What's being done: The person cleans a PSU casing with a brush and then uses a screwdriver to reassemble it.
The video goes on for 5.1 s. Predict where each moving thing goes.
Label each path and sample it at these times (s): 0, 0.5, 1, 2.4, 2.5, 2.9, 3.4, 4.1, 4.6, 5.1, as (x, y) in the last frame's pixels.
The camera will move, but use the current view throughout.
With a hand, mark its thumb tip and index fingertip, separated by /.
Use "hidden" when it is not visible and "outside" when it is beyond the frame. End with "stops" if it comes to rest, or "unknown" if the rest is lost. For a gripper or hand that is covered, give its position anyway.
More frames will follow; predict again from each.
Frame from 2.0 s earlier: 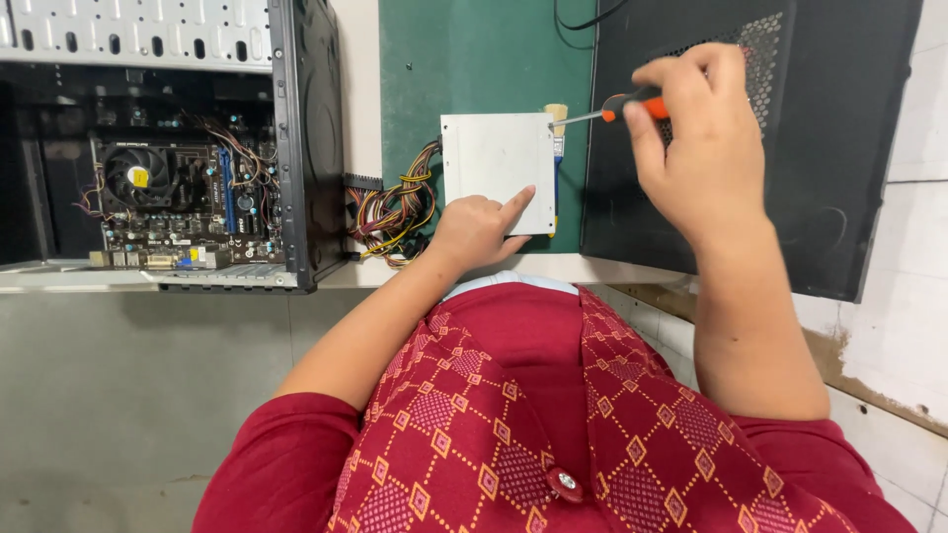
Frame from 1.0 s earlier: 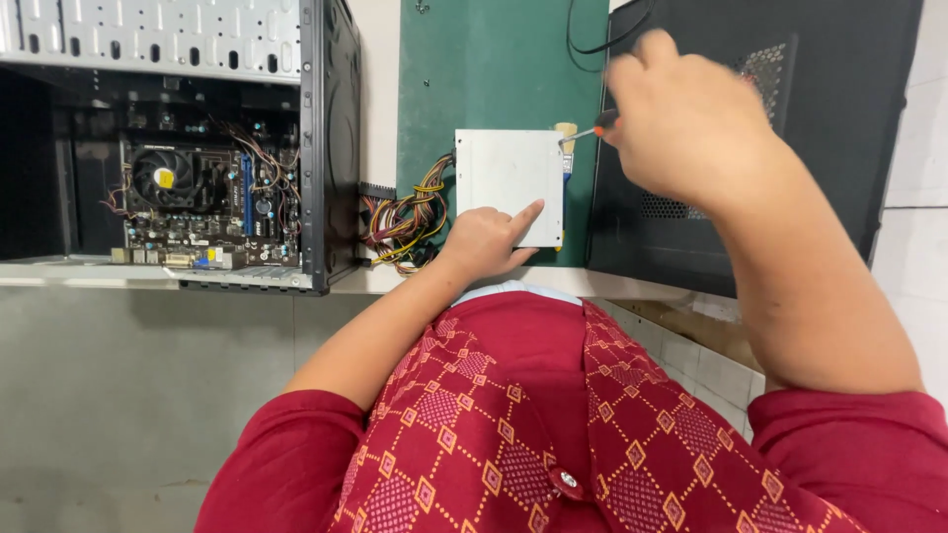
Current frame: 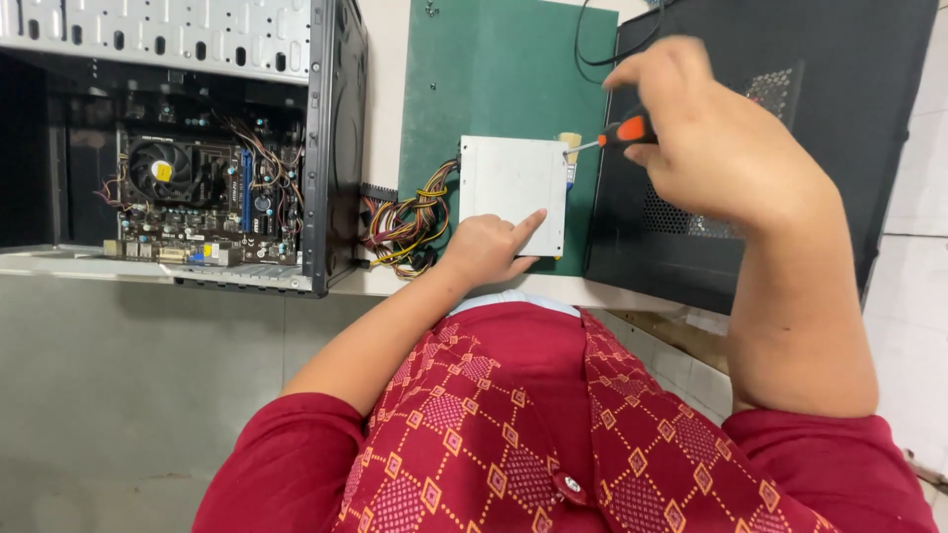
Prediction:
screwdriver with black and orange handle: (613, 136) (617, 134) (603, 139) (650, 201) (652, 220) (628, 241) (621, 238) stops
left hand: (533, 259)/(542, 212) (534, 260)/(544, 212) (535, 259)/(544, 211) (494, 187)/(509, 160) (489, 182)/(507, 159) (494, 182)/(507, 162) (480, 180)/(499, 182) (487, 183)/(497, 188) (493, 188)/(512, 187) (499, 193)/(510, 187)
right hand: (651, 147)/(622, 95) (634, 100)/(679, 111) (637, 147)/(615, 142) (711, 229)/(726, 208) (710, 252)/(726, 229) (677, 274)/(695, 251) (666, 270)/(682, 247) (666, 268)/(683, 243) (656, 266)/(674, 244) (653, 261)/(670, 241)

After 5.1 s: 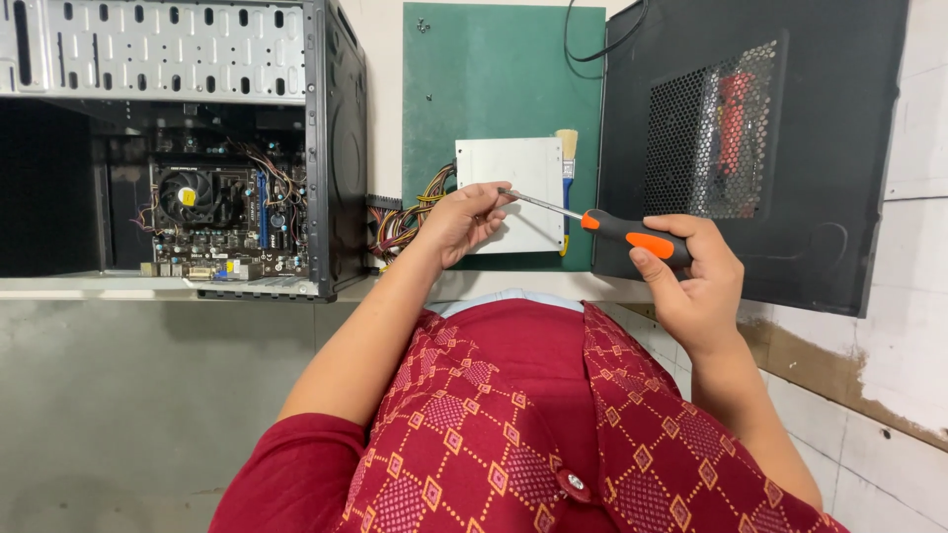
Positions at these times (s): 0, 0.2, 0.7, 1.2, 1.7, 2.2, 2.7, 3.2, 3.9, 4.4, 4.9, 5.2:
screwdriver with black and orange handle: (598, 222) (601, 222) (598, 225) (600, 224) (603, 221) (602, 225) (609, 203) (530, 141) (507, 138) (494, 135) (478, 125) (466, 119)
left hand: (493, 193)/(506, 187) (495, 194)/(506, 188) (495, 199)/(508, 194) (493, 193)/(506, 187) (491, 185)/(503, 175) (491, 191)/(504, 183) (476, 182)/(498, 185) (513, 238)/(499, 248) stops
right hand: (638, 243)/(653, 221) (640, 243)/(655, 222) (635, 246)/(649, 224) (641, 244)/(654, 222) (648, 244)/(665, 219) (646, 247)/(662, 224) (655, 225)/(678, 205) (556, 131)/(572, 117) (523, 128)/(539, 112) (506, 128)/(521, 108) (506, 131)/(486, 96) (492, 116)/(485, 91)

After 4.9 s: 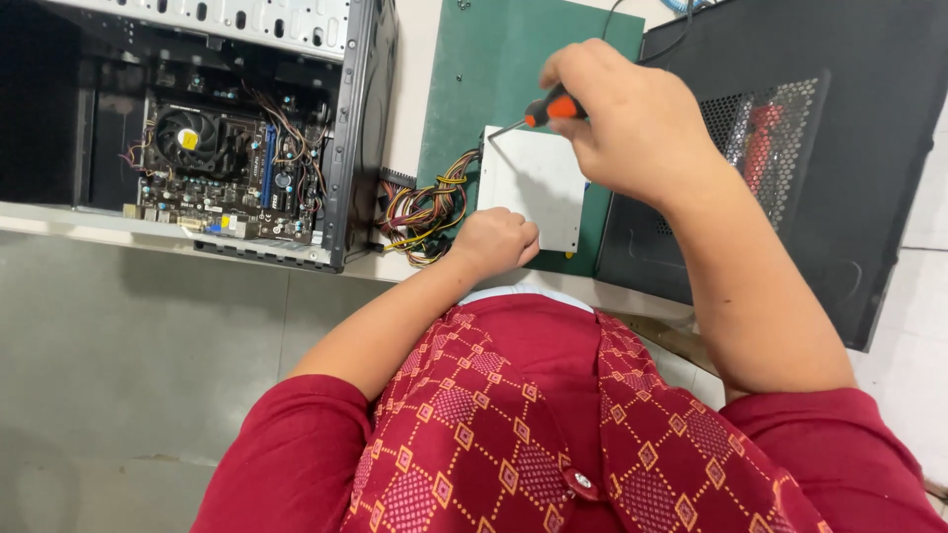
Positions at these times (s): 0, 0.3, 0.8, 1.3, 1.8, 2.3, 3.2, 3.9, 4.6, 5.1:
screwdriver with black and orange handle: (539, 113) (527, 105) (518, 98) (524, 99) (522, 103) (526, 100) (500, 100) (525, 99) (512, 107) (501, 127)
left hand: (533, 234)/(517, 242) (530, 237)/(518, 244) (531, 239)/(517, 241) (530, 237)/(518, 240) (531, 238)/(519, 241) (514, 166)/(461, 178) (510, 160)/(467, 169) (497, 176)/(470, 203) stops
right hand: (566, 124)/(555, 84) (554, 106)/(553, 79) (568, 90)/(512, 59) (519, 79)/(555, 56) (570, 106)/(533, 84) (533, 89)/(563, 70) (508, 85)/(504, 41) (548, 100)/(540, 77) (519, 86)/(544, 69) (514, 69)/(548, 86)

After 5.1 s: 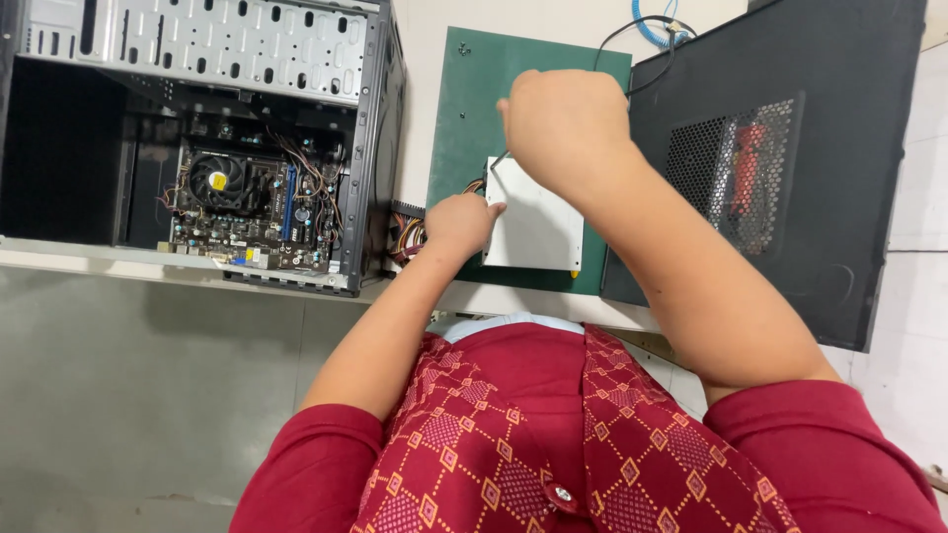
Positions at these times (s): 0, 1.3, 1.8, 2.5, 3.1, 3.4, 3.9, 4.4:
screwdriver with black and orange handle: (504, 155) (648, 118) (625, 243) (621, 283) (638, 290) (636, 294) stops
left hand: (500, 203)/(477, 231) (476, 203)/(487, 213) (500, 203)/(509, 188) (508, 207)/(523, 198) (519, 200)/(539, 200) (520, 217)/(542, 205) (516, 218)/(544, 207) (520, 221)/(551, 217)
right hand: (513, 104)/(545, 117) (735, 95)/(725, 123) (663, 281)/(653, 260) (656, 317)/(652, 297) (670, 327)/(669, 306) (665, 329)/(665, 307) (654, 326)/(655, 301) (651, 329)/(661, 300)

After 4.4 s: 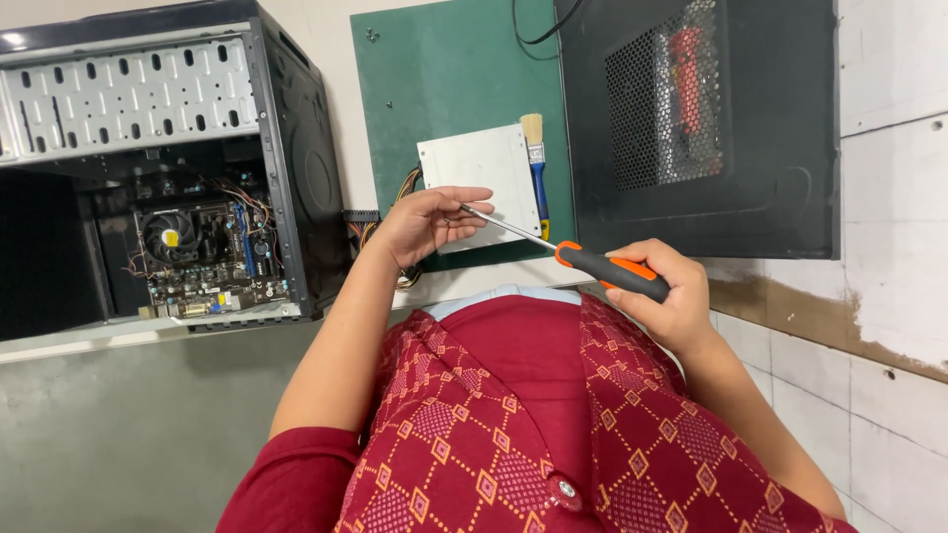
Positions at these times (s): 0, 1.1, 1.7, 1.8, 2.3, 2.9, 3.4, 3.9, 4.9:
screwdriver with black and orange handle: (573, 256) (585, 241) (587, 243) (586, 244) (588, 238) (618, 233) (601, 229) (608, 228) (611, 226)
left hand: (452, 206)/(487, 193) (463, 182)/(484, 186) (464, 183)/(484, 185) (464, 184)/(484, 185) (460, 182)/(485, 187) (476, 201)/(463, 223) (518, 240)/(475, 231) (530, 235)/(545, 204) (536, 232)/(530, 211)
right hand: (602, 288)/(609, 255) (615, 273)/(621, 241) (619, 274)/(627, 246) (618, 274)/(625, 246) (622, 266)/(631, 236) (646, 236)/(661, 223) (626, 228)/(640, 217) (636, 226)/(652, 216) (647, 219)/(657, 212)

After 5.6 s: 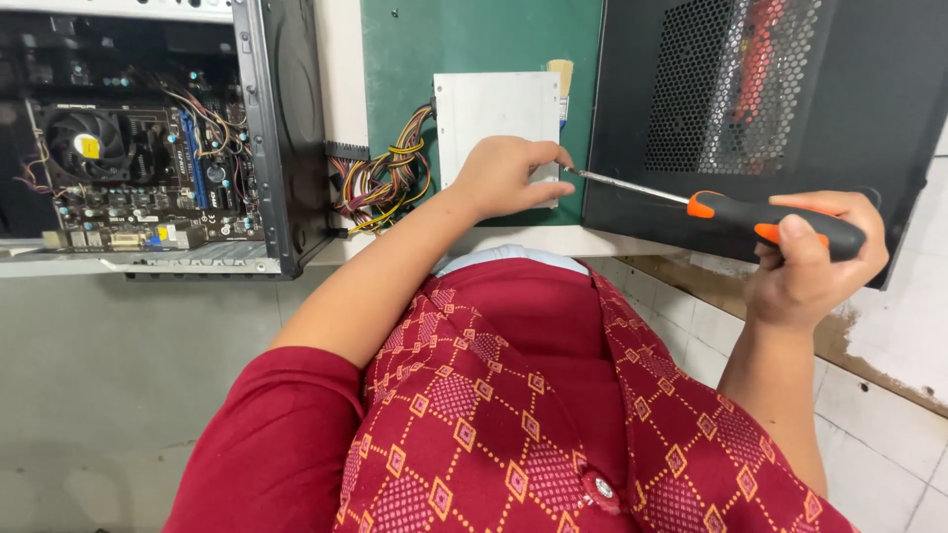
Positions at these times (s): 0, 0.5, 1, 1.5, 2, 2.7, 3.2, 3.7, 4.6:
screwdriver with black and orange handle: (711, 207) (700, 209) (710, 217) (674, 230) (662, 229) (644, 237) (637, 222) (631, 233) (628, 240)
left hand: (571, 187)/(567, 168) (556, 173)/(552, 173) (546, 219)/(545, 187) (549, 200)/(545, 186) (547, 200)/(545, 186) (548, 200)/(543, 188) (549, 201)/(543, 189) stops
right hand: (790, 216)/(779, 211) (770, 222)/(765, 206) (781, 234)/(779, 213) (725, 236)/(730, 227) (708, 233)/(715, 224) (672, 249)/(688, 237) (659, 236)/(692, 203) (664, 249)/(695, 229) (660, 244)/(691, 258)

